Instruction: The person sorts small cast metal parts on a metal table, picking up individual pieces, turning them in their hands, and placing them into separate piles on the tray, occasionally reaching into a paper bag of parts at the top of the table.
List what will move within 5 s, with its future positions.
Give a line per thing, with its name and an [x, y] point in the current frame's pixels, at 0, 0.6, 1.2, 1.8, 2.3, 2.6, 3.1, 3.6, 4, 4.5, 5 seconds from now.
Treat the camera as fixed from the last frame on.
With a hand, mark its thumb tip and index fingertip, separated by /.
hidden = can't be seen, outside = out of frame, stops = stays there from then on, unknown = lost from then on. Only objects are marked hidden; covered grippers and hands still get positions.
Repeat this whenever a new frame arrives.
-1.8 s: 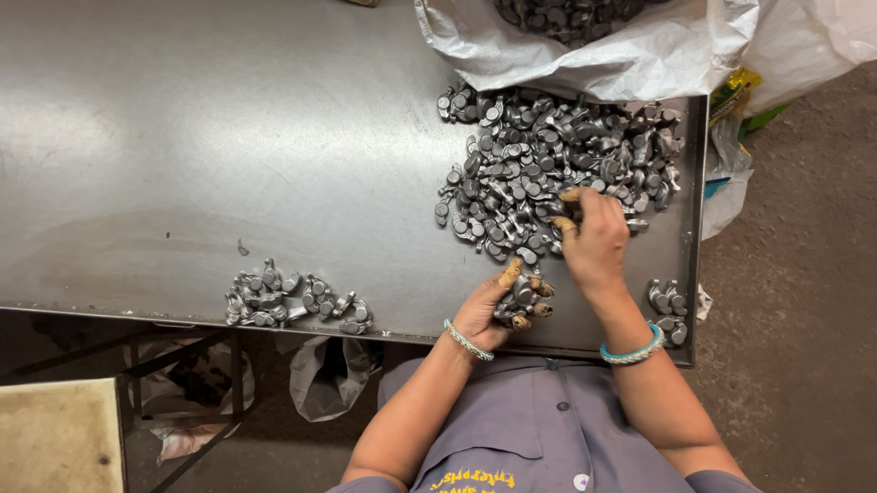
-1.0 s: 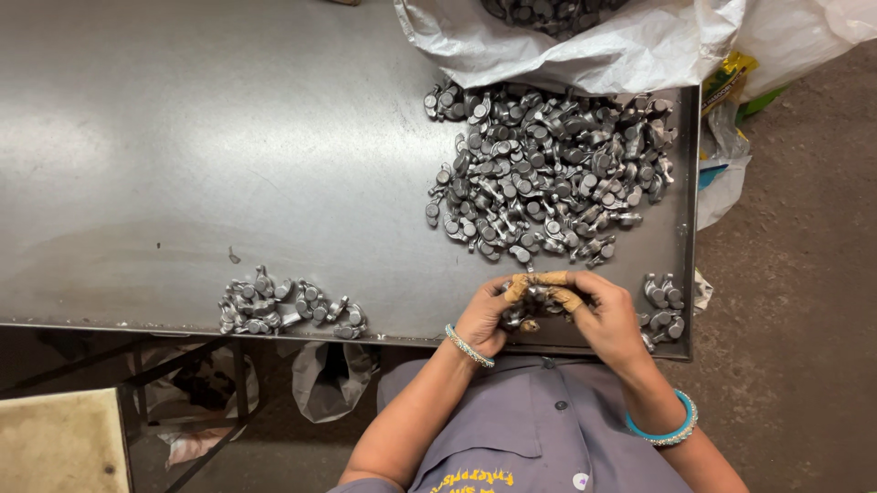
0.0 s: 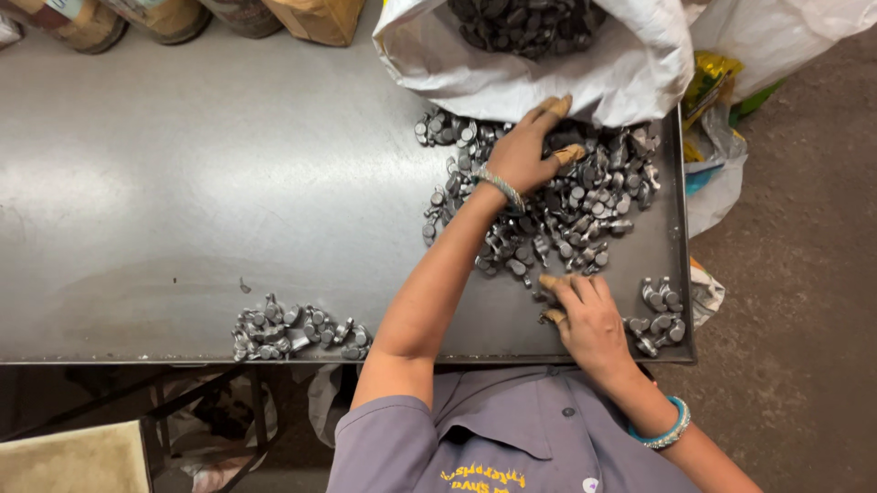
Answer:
small cast metal part: [544, 294] [562, 286] hidden hidden hidden hidden hidden hidden hidden hidden hidden
small cast metal part: hidden hidden hidden hidden hidden [563, 280] [563, 287] [580, 287] [519, 305] hidden hidden
small cast metal part: hidden hidden hidden hidden hidden hidden [548, 262] [548, 262] [547, 260] [558, 281] [561, 288]
left hand: [580, 150]/[578, 79] [520, 295]/[522, 279] [504, 277]/[510, 275] [499, 284]/[478, 251] [499, 282]/[469, 246] [497, 284]/[470, 254] [504, 284]/[484, 259] [526, 289]/[519, 278] [514, 275]/[533, 290] [543, 308]/[537, 287] [540, 297]/[539, 301]
right hand: [550, 313]/[547, 287] [576, 289]/[569, 273] [552, 263]/[536, 238] [606, 316]/[599, 295] [571, 278]/[594, 240] [562, 316]/[564, 279] [574, 300]/[575, 274] [602, 292]/[585, 276] [546, 276]/[544, 248] [578, 276]/[576, 260] [578, 283]/[567, 271]

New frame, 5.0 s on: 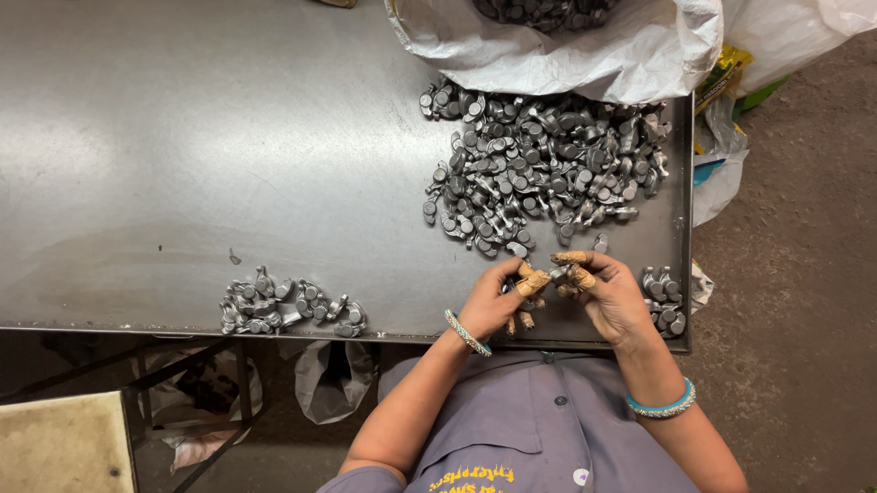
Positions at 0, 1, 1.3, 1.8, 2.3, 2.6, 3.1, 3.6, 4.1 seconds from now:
small cast metal part: hidden [558, 255] [553, 273] [577, 271] [473, 288] [460, 295] [478, 294] hidden hidden
small cast metal part: [600, 245] [600, 245] [600, 245] [600, 245] [587, 254] [571, 263] [584, 257] hidden hidden
small cast metal part: hidden hidden hidden hidden hidden hidden hidden [525, 251] [567, 260]
left hand: [537, 282]/[535, 286] [414, 293]/[391, 292] [330, 308]/[323, 303] [464, 259]/[474, 274] [470, 247]/[485, 277] [454, 256]/[471, 278] [479, 258]/[496, 270] [494, 266]/[499, 252] [487, 268]/[476, 254]
right hand: [575, 269]/[565, 257] [548, 266]/[560, 237] [554, 285]/[560, 264] [588, 273]/[565, 261] [590, 266]/[590, 243] [582, 267]/[574, 249] [597, 254]/[577, 244] [537, 257]/[524, 228] [566, 266]/[575, 249]

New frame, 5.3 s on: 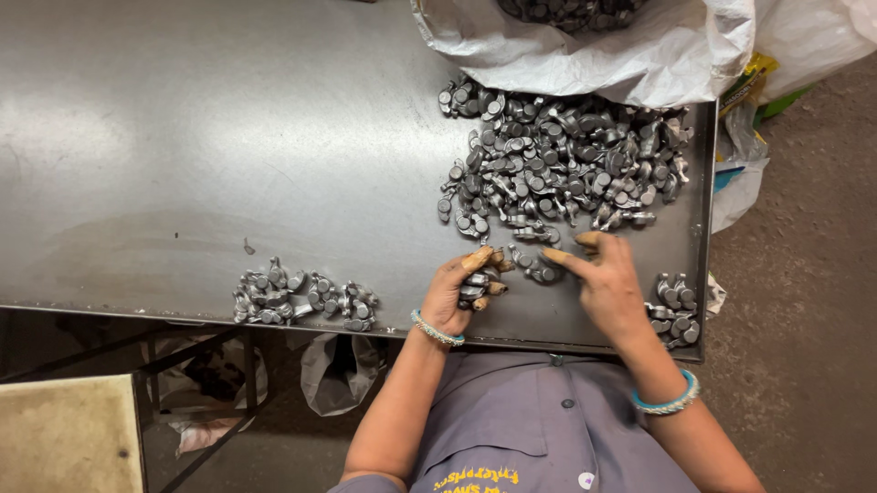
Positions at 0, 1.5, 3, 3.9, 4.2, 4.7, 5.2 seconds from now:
handful of cast metal parts: [476, 288] [510, 295] hidden hidden [489, 275] [488, 273] [482, 271]
small cast metal part: hidden hidden hidden [545, 263] [590, 262] hidden hidden
small cast metal part: hidden hidden hidden hidden [553, 282] [553, 284] [583, 268]
left hand: [479, 253]/[497, 255] [508, 250]/[539, 264] [536, 278]/[537, 257] [477, 236]/[487, 238] [494, 241]/[508, 247] [479, 224]/[513, 250] [480, 227]/[513, 245]
right hand: [589, 270]/[549, 249] [559, 253]/[561, 218] [585, 281]/[590, 256] [542, 271]/[554, 253] [607, 253]/[589, 247] [557, 293]/[563, 261] [596, 264]/[579, 256]

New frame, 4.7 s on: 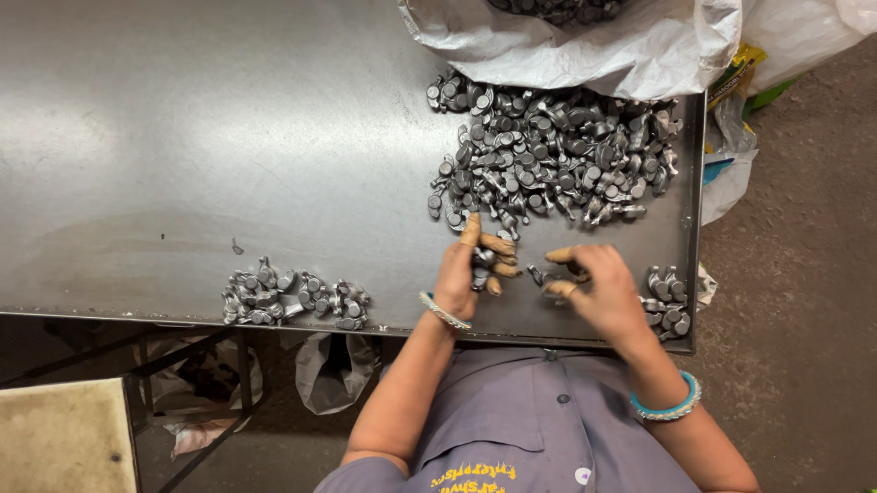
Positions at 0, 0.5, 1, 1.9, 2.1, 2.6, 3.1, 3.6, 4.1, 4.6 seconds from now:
handful of cast metal parts: [481, 268] [475, 267] [491, 280] [457, 263] [481, 276] [499, 281] [434, 278] [463, 284] [492, 291] [522, 298]
small cast metal part: [545, 278] [576, 262] [526, 255] hidden hidden hidden hidden hidden hidden hidden
small cast metal part: hidden hidden hidden hidden hidden hidden hidden [564, 260] [576, 251] [536, 286]
left hand: [471, 220]/[505, 245] [471, 223]/[505, 240] [504, 243]/[518, 242] [478, 258]/[464, 232] [505, 274]/[498, 249] [529, 269]/[534, 261] [469, 274]/[460, 267] [322, 280]/[310, 275] [341, 254]/[322, 252] [522, 253]/[548, 271]
right hand: [549, 287]/[555, 255] [588, 257]/[571, 250] [543, 255]/[538, 239] [595, 260]/[577, 243] [603, 258]/[580, 240] [589, 262]/[568, 251] [544, 254]/[540, 232] [578, 259]/[562, 237] [586, 262]/[589, 237] [572, 276]/[562, 254]

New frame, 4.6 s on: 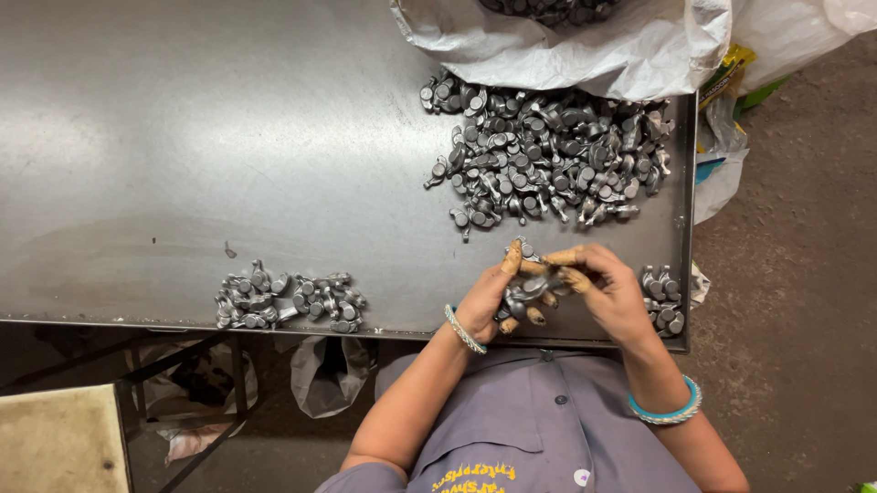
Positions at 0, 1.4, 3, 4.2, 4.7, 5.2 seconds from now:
handful of cast metal parts: [518, 299] [479, 287] hidden hidden hidden hidden
left hand: [517, 254]/[543, 272] [470, 250]/[498, 262] outside [321, 263]/[290, 257] [456, 205]/[464, 138] [505, 270]/[491, 215]
right hand: [567, 276]/[557, 254] [546, 268]/[545, 239] [526, 283]/[533, 243] [465, 243]/[455, 223] [533, 290]/[515, 275] [574, 266]/[569, 246]

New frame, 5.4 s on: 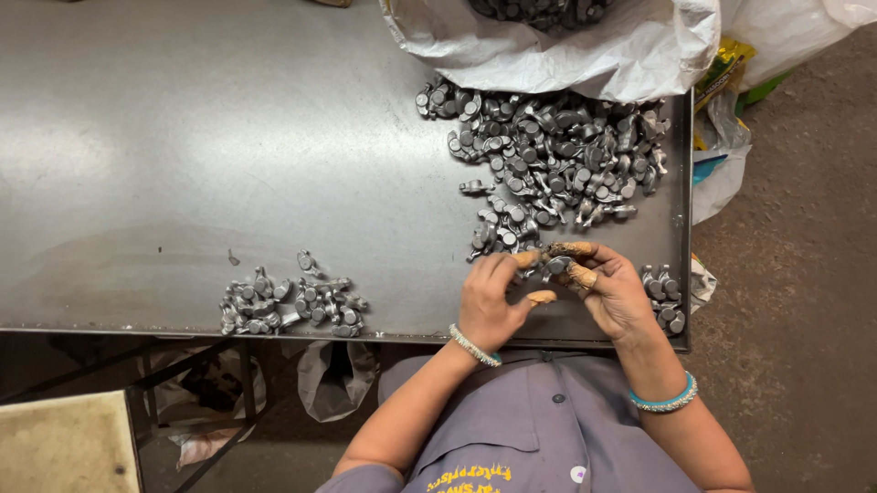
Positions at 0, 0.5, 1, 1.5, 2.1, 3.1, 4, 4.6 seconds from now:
small cast metal part: hidden hidden [530, 265] [549, 272] [565, 262] hidden hidden hidden
left hand: [542, 292]/[528, 254] [528, 266]/[533, 262] [488, 263]/[474, 245] [490, 263]/[470, 240] [500, 257]/[497, 250] [531, 265]/[522, 247] [505, 273]/[509, 257] [377, 257]/[363, 248]
right hand: [577, 267]/[570, 249] [568, 270]/[557, 256] [547, 279]/[536, 256] [550, 283]/[558, 261] [577, 258]/[555, 255] [561, 244]/[551, 230] [554, 252]/[541, 224] [555, 296]/[549, 253]

